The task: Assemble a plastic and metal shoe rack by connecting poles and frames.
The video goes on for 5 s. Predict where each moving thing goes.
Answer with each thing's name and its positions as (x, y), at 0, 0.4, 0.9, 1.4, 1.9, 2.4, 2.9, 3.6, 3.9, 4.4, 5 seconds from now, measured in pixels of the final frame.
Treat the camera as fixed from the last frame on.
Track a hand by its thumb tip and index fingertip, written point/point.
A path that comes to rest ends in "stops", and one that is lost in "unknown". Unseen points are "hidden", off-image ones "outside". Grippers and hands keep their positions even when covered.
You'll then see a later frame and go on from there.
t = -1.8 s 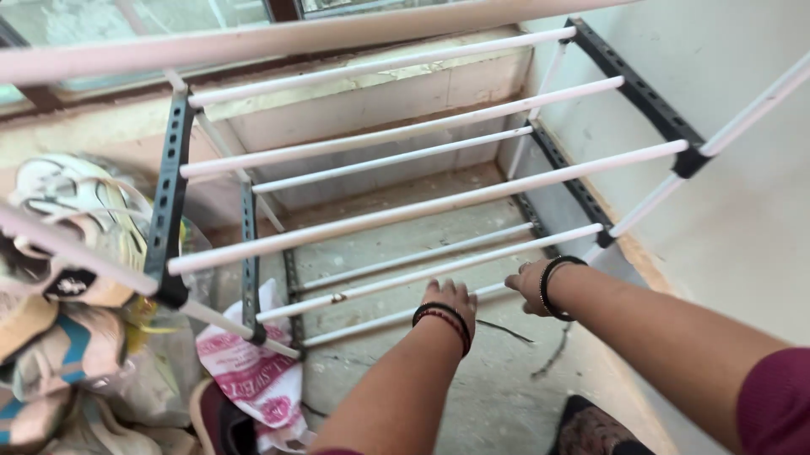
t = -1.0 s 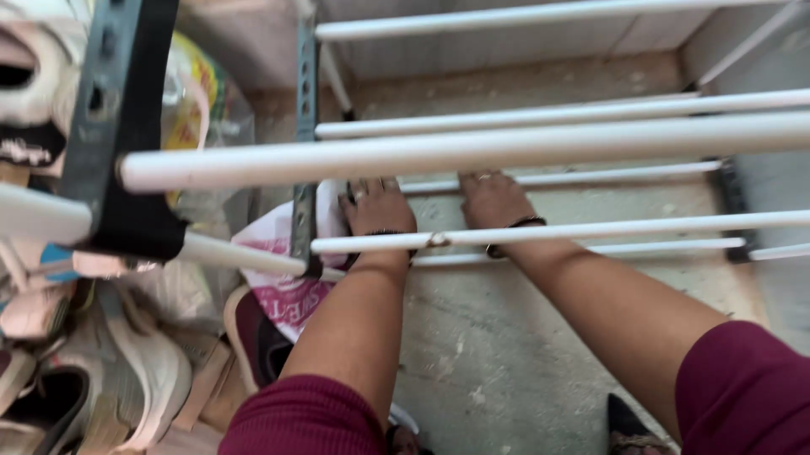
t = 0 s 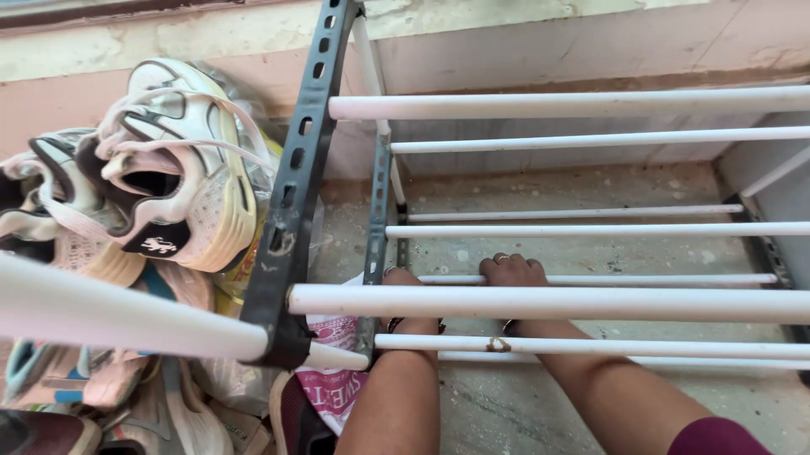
white and black shoe rack frame: (532, 234) (532, 234) (532, 234) (532, 234) (532, 234) (532, 234) (532, 234) (532, 234) (703, 87) (663, 115) (677, 121)
left hand: (414, 251)/(406, 251) (412, 273)/(416, 280) (413, 282)/(401, 273) (415, 263)/(402, 259) (436, 253)/(416, 252) (484, 367)/(476, 351) unknown
right hand: (487, 285)/(486, 277) (466, 288)/(470, 280) (467, 271)/(472, 275) (467, 265)/(475, 263) (464, 269)/(471, 254) (488, 380)/(460, 313) unknown

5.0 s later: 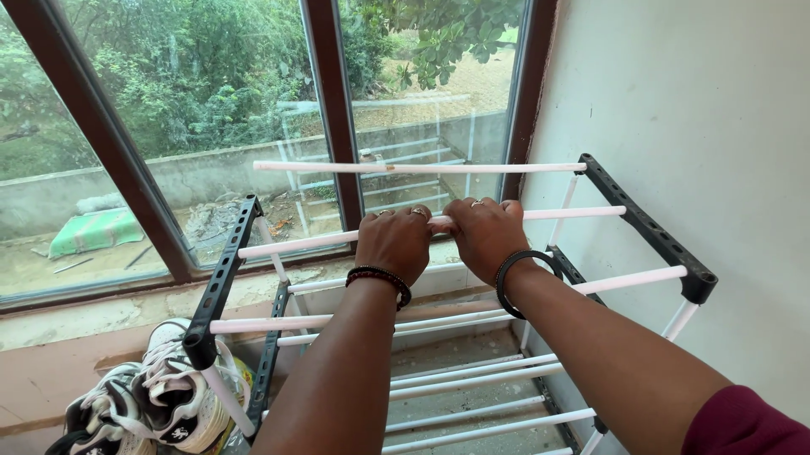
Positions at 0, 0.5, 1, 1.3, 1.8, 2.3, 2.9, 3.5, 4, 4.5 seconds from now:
white and black shoe rack frame: (437, 322) (459, 320) (489, 294) (481, 294) (480, 291) (487, 300) (475, 304) (471, 310) (471, 305) (475, 320)
white pole with a brown spot: (420, 168) (425, 203) (428, 190) (409, 183) (416, 186) (431, 177) (445, 179) (447, 184) (451, 186) (447, 198)
slightly bent white pole: (433, 225) (433, 242) (387, 248) stops
left hand: (429, 225)/(424, 225) (395, 208)/(396, 205) (277, 225)/(280, 230) (270, 214)/(282, 219) (274, 220)/(273, 204) (278, 209)/(278, 205) (278, 211)/(288, 201) (285, 221)/(290, 218) (289, 216)/(294, 212) (294, 236)/(296, 235)
right hand: (448, 222)/(448, 220) (445, 245)/(453, 239) (303, 220)/(301, 188) (306, 211)/(301, 211) (313, 202)/(302, 202) (316, 188)/(309, 188) (325, 197)/(308, 199) (316, 200)/(299, 199) (312, 202)/(305, 213) (293, 207)/(305, 210)

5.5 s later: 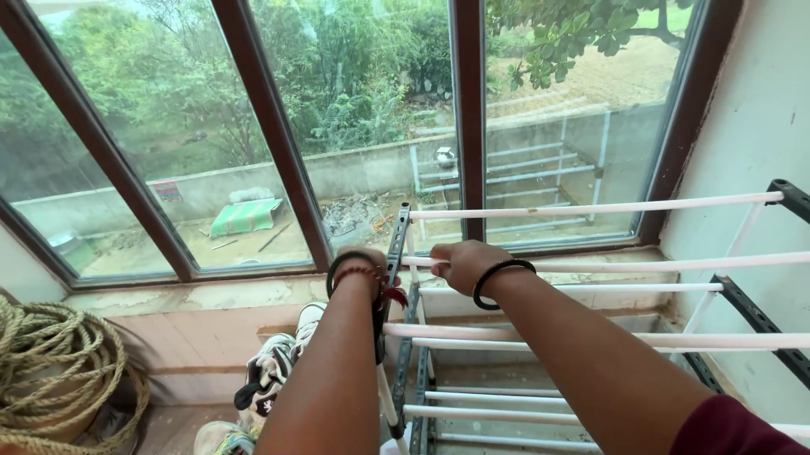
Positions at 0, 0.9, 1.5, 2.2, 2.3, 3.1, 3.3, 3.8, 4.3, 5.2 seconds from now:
slightly bent white pole: (614, 267) (615, 259) (611, 283) (604, 287) (603, 285) (608, 275) (597, 270) (586, 270) (585, 265) (598, 259)
left hand: (382, 272)/(381, 279) (398, 242)/(394, 260) (390, 245)/(403, 264) (396, 256)/(405, 273) (389, 259)/(401, 270) (396, 259)/(406, 266) (413, 250)/(391, 238) (411, 253)/(398, 244) (419, 251)/(395, 241) (396, 246)/(406, 251)
right hand: (433, 268)/(435, 264) (429, 261)/(442, 261) (425, 262)/(431, 267) (429, 263)/(437, 274) (428, 271)/(436, 267) (413, 257)/(424, 262) (415, 257)/(427, 258) (410, 252)/(431, 274) (414, 253)/(425, 261) (431, 257)/(447, 265)

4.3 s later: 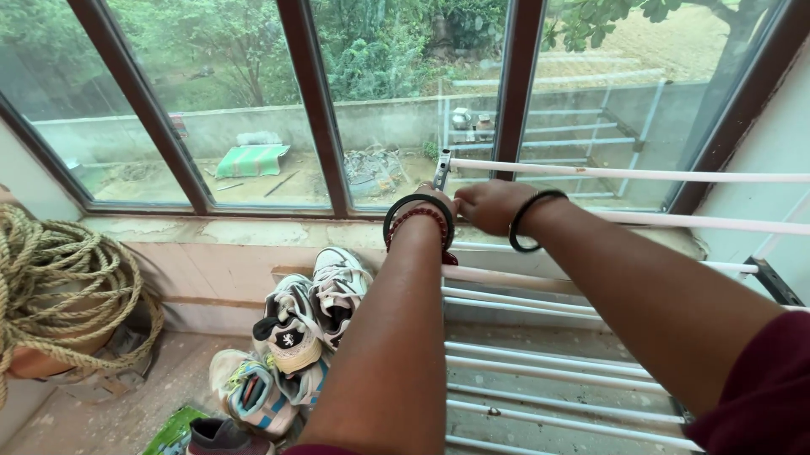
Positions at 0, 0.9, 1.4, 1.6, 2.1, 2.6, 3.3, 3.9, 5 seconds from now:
white and black shoe rack frame: (607, 297) (605, 300) (613, 309) (621, 316) (615, 302) (610, 299) (610, 296) (620, 299) (613, 293)
slightly bent white pole: (645, 219) (654, 216) (663, 224) (673, 204) stops
white pole with a tan streak: (652, 296) (652, 296) (652, 296) (652, 296) (695, 280) (696, 278) (709, 273) (700, 270) (689, 269)
left hand: (457, 205)/(431, 194) (433, 198)/(441, 205) (433, 206)/(437, 212) (438, 222)/(432, 250) (429, 236)/(436, 242) (434, 226)/(429, 226) (433, 227)/(432, 230) (430, 224)/(444, 232) (447, 250)/(438, 238)
right hand: (454, 204)/(463, 214) (473, 208)/(486, 220) (466, 220)/(477, 228) (462, 237)/(459, 231) (455, 255)/(455, 254) (460, 254)/(460, 255) (468, 248)/(458, 244) (469, 251)/(457, 242) (472, 251)/(494, 257)

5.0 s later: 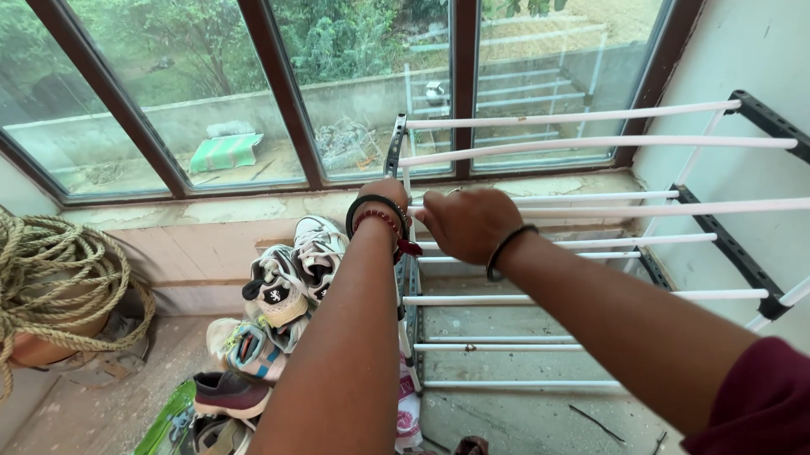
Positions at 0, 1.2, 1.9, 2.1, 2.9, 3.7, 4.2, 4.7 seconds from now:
white pole with a tan streak: (614, 211) (623, 209) (627, 217) (628, 217) (578, 221) stops
left hand: (402, 217)/(393, 207) (393, 201)/(390, 197) (389, 205)/(387, 202) (391, 201)/(390, 206) (361, 187)/(389, 203) (352, 260)/(394, 270) (350, 271)/(395, 271) (345, 269)/(398, 270)
right hand: (418, 213)/(440, 217) (424, 208)/(442, 218) (428, 211)/(441, 218) (441, 225)/(458, 219) (432, 272)/(431, 258) (420, 302)/(407, 292) stops

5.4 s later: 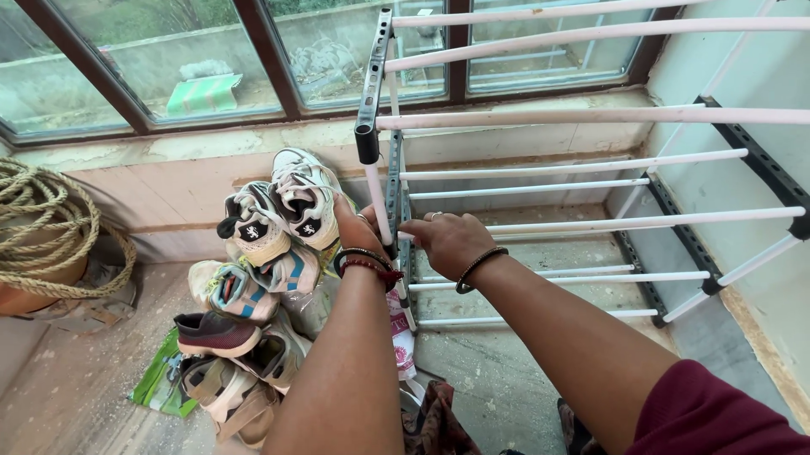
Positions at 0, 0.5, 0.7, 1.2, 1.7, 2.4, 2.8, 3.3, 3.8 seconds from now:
left hand: (332, 196)/(390, 199) (337, 198)/(386, 204) (350, 193)/(387, 195) (359, 194)/(386, 203) (361, 193)/(386, 195) (359, 196)/(385, 198) (361, 199)/(383, 201) (353, 196)/(383, 202) (350, 201)/(367, 202)
right hand: (418, 238)/(404, 229) (419, 239)/(404, 233) (416, 238)/(404, 235) (399, 241)/(398, 245) (405, 238)/(415, 235) (418, 241)/(430, 237) (417, 238)/(423, 243) (420, 241)/(432, 240) (420, 238)/(428, 234)

